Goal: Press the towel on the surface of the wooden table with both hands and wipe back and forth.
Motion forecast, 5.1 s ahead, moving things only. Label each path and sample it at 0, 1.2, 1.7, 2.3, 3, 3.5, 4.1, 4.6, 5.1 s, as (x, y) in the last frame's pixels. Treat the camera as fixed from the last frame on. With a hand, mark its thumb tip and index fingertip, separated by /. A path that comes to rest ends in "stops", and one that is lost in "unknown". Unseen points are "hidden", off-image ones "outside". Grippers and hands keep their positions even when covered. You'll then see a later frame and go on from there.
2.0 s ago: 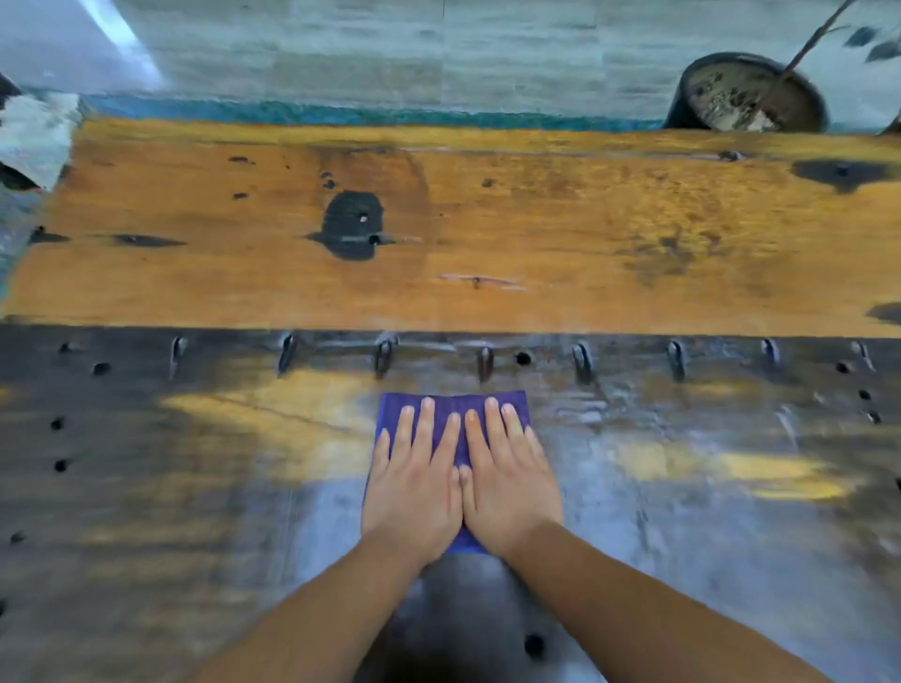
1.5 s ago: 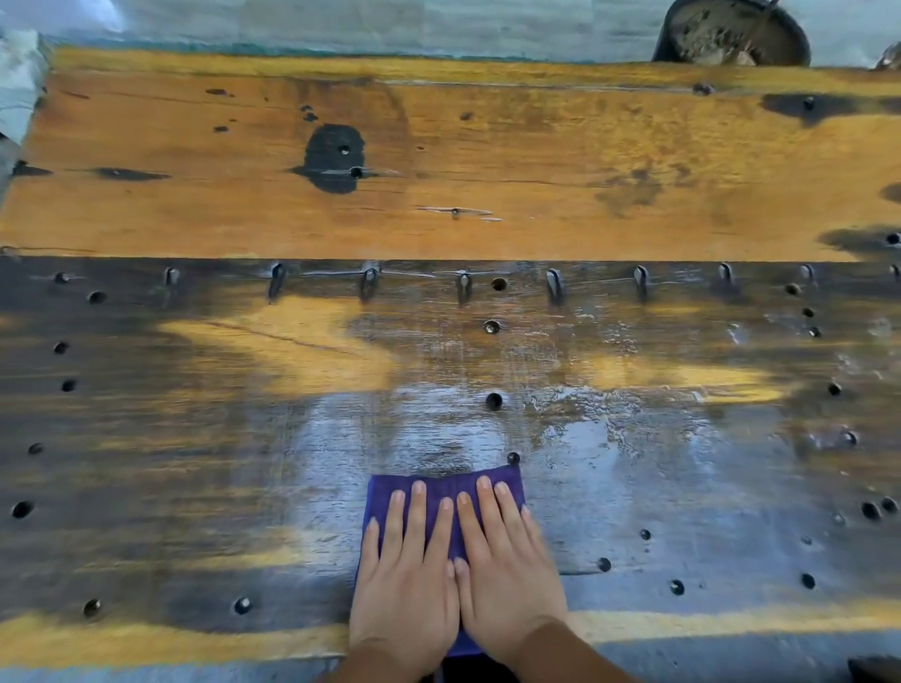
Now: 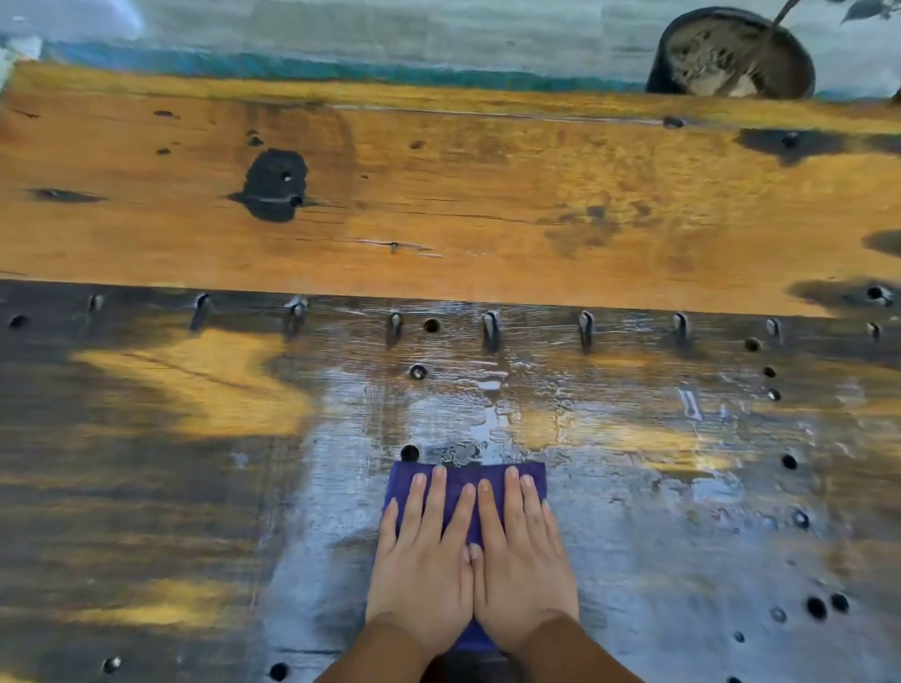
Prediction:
purple folded towel: (467, 552) (450, 293) (448, 198) (461, 122) (455, 175) (445, 399) (446, 625) (447, 630) (567, 646)
left hand: (463, 553)/(459, 496) (453, 285)/(451, 249) (451, 188)/(446, 157) (458, 93)/(457, 69) (456, 171)/(455, 139) (444, 398)/(441, 357) (443, 643)/(442, 572) (444, 637)/(442, 571) (568, 646)/(544, 577)
right hand: (479, 551)/(494, 502) (459, 284)/(466, 246) (458, 186)/(464, 153) (467, 93)/(475, 73) (465, 168)/(474, 136) (458, 395)/(466, 352) (458, 639)/(473, 575) (457, 631)/(473, 568) (592, 651)/(592, 586)

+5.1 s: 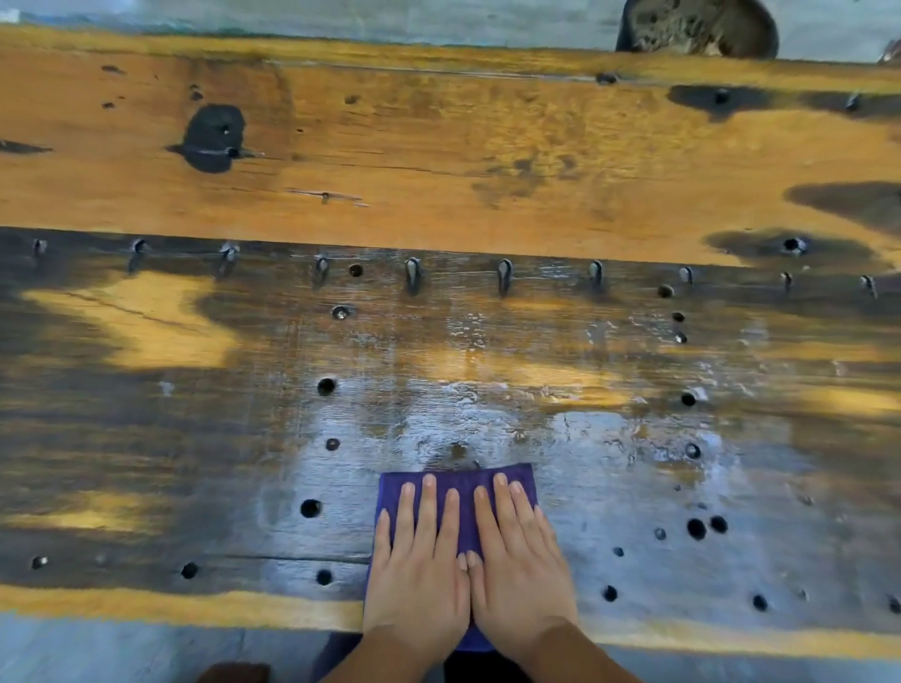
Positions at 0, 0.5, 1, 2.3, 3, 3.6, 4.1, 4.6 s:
purple folded towel: (458, 556) (457, 421) (452, 300) (467, 80) (465, 121) (459, 384) (450, 554) (451, 551)
left hand: (457, 555)/(445, 498) (454, 413)/(448, 366) (453, 293)/(447, 256) (468, 65)/(462, 36) (462, 117)/(460, 84) (451, 375)/(448, 336) (438, 562)/(438, 503) (452, 561)/(446, 502)
right hand: (478, 559)/(490, 508) (467, 407)/(485, 360) (463, 290)/(482, 253) (477, 62)/(486, 34) (473, 113)/(483, 82) (471, 376)/(485, 335) (470, 555)/(483, 502) (471, 549)/(485, 498)

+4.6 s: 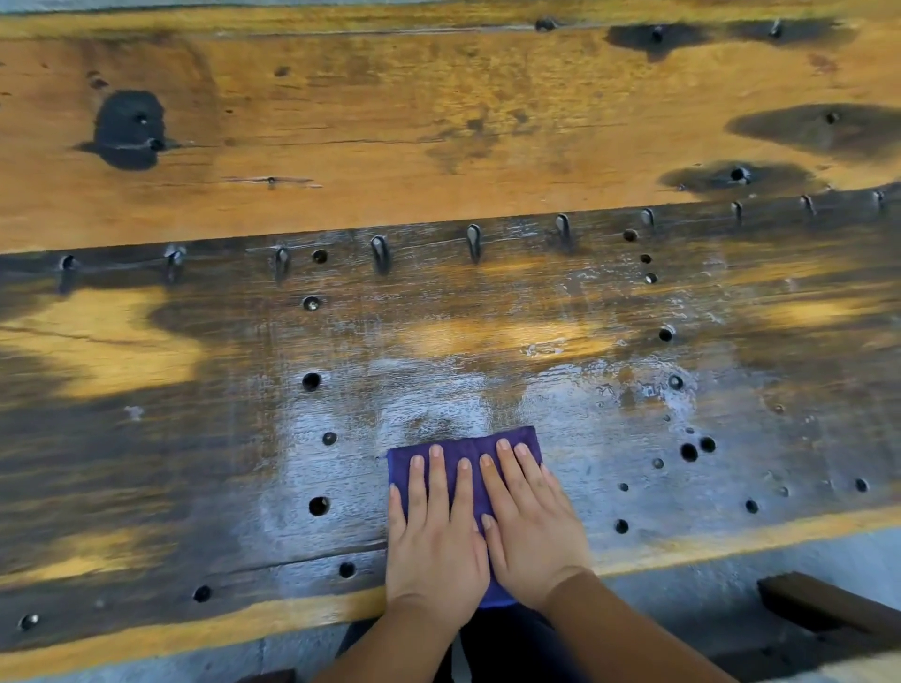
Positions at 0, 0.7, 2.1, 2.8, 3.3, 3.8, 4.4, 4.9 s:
purple folded towel: (467, 520) (573, 469) (480, 39) (504, 164) (567, 455) (574, 473) (593, 397) (572, 433)
left hand: (471, 529)/(454, 475) (573, 477)/(551, 433) (478, 29)/outside (503, 167)/(489, 131) (566, 467)/(542, 419) (520, 437)/(512, 395) (527, 372)/(530, 369) (527, 544)/(531, 499)
right hand: (487, 514)/(491, 463) (581, 470)/(586, 417) (486, 23)/outside (514, 160)/(520, 123) (582, 454)/(582, 400) (606, 424)/(608, 376) (678, 353)/(672, 348) (665, 518)/(656, 497)

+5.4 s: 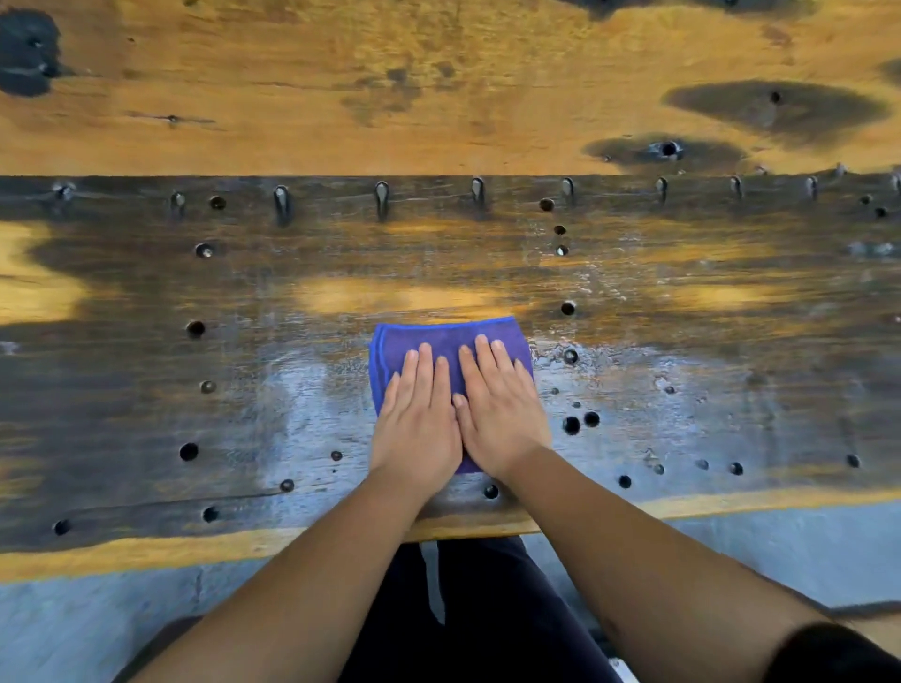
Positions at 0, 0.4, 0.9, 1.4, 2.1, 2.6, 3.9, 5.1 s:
purple folded towel: (453, 396) (503, 453) (567, 456) (556, 333) (519, 106) outside (557, 468) (651, 423)
left hand: (447, 397)/(432, 349) (506, 462)/(488, 408) (566, 467)/(540, 429) (553, 333)/(532, 294) (519, 99)/(504, 67) outside (560, 486)/(534, 445) (658, 430)/(627, 393)
right hand: (460, 391)/(466, 348) (518, 456)/(526, 413) (583, 460)/(580, 421) (567, 328)/(572, 286) (530, 95)/(532, 66) outside (571, 480)/(568, 430) (666, 426)/(659, 384)

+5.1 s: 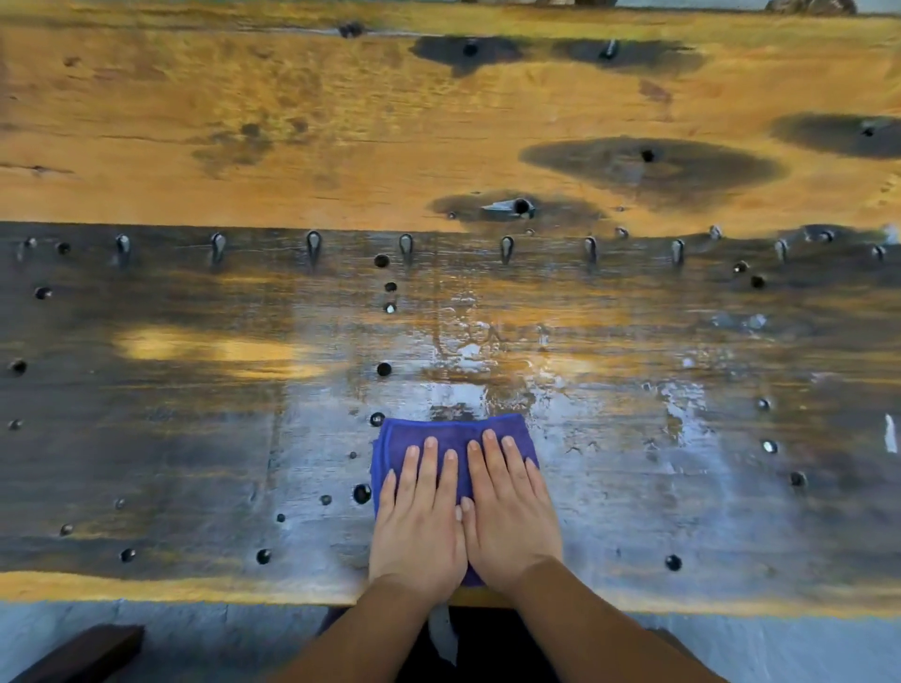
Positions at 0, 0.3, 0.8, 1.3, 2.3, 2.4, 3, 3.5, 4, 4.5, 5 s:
purple folded towel: (456, 500) (459, 426) (451, 213) (454, 48) (459, 307) (461, 382) (464, 528) (463, 534) (549, 534) (545, 474) (526, 266)
left hand: (457, 509)/(444, 463) (459, 428)/(447, 389) (447, 211)/(440, 180) (449, 43)/(445, 13) (456, 309)/(448, 273) (458, 389)/(448, 351) (462, 532)/(447, 477) (467, 542)/(456, 483) (553, 545)/(531, 492) (549, 478)/(533, 435) (528, 264)/(517, 231)
right hand: (469, 505)/(480, 456) (469, 421)/(482, 374) (460, 206)/(474, 173) (463, 40)/(474, 7) (468, 305)/(484, 265) (470, 385)/(484, 342) (478, 545)/(491, 494) (474, 537)/(488, 485) (565, 540)/(566, 492) (556, 474)/(562, 428) (538, 257)/(547, 220)

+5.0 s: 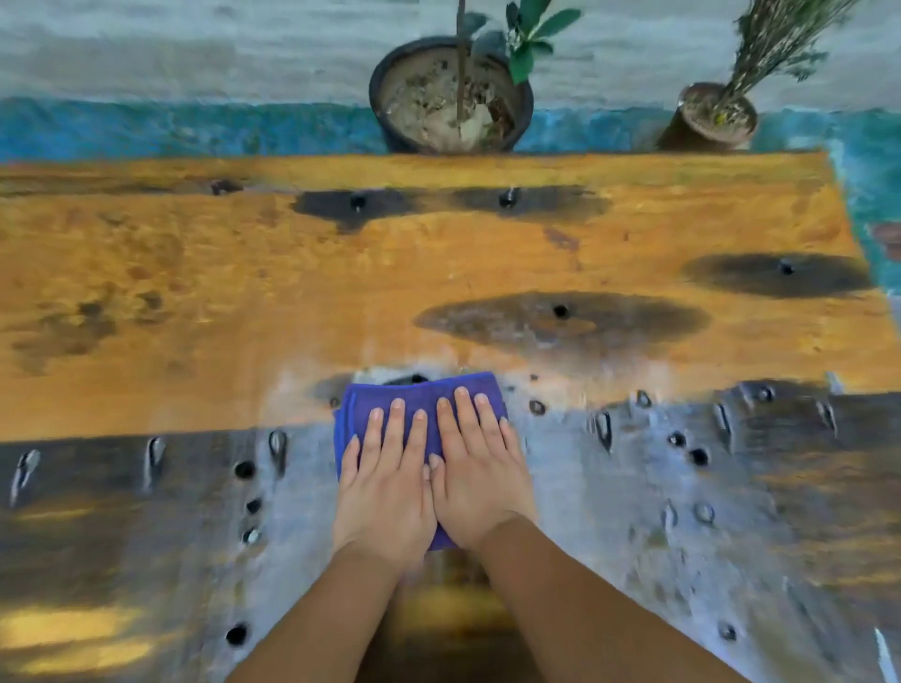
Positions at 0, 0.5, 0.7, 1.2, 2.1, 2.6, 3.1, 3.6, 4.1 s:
purple folded towel: (424, 460) (412, 260) (408, 228) (404, 202) (431, 443) outside outside outside outside
left hand: (425, 460)/(413, 413) (411, 253)/(403, 218) (409, 221)/(404, 187) (407, 187)/(399, 160) (430, 443)/(419, 396) outside outside outside outside
right hand: (436, 451)/(447, 398) (423, 246)/(431, 211) (421, 212)/(430, 181) (419, 180)/(425, 150) (445, 436)/(454, 384) outside outside outside outside

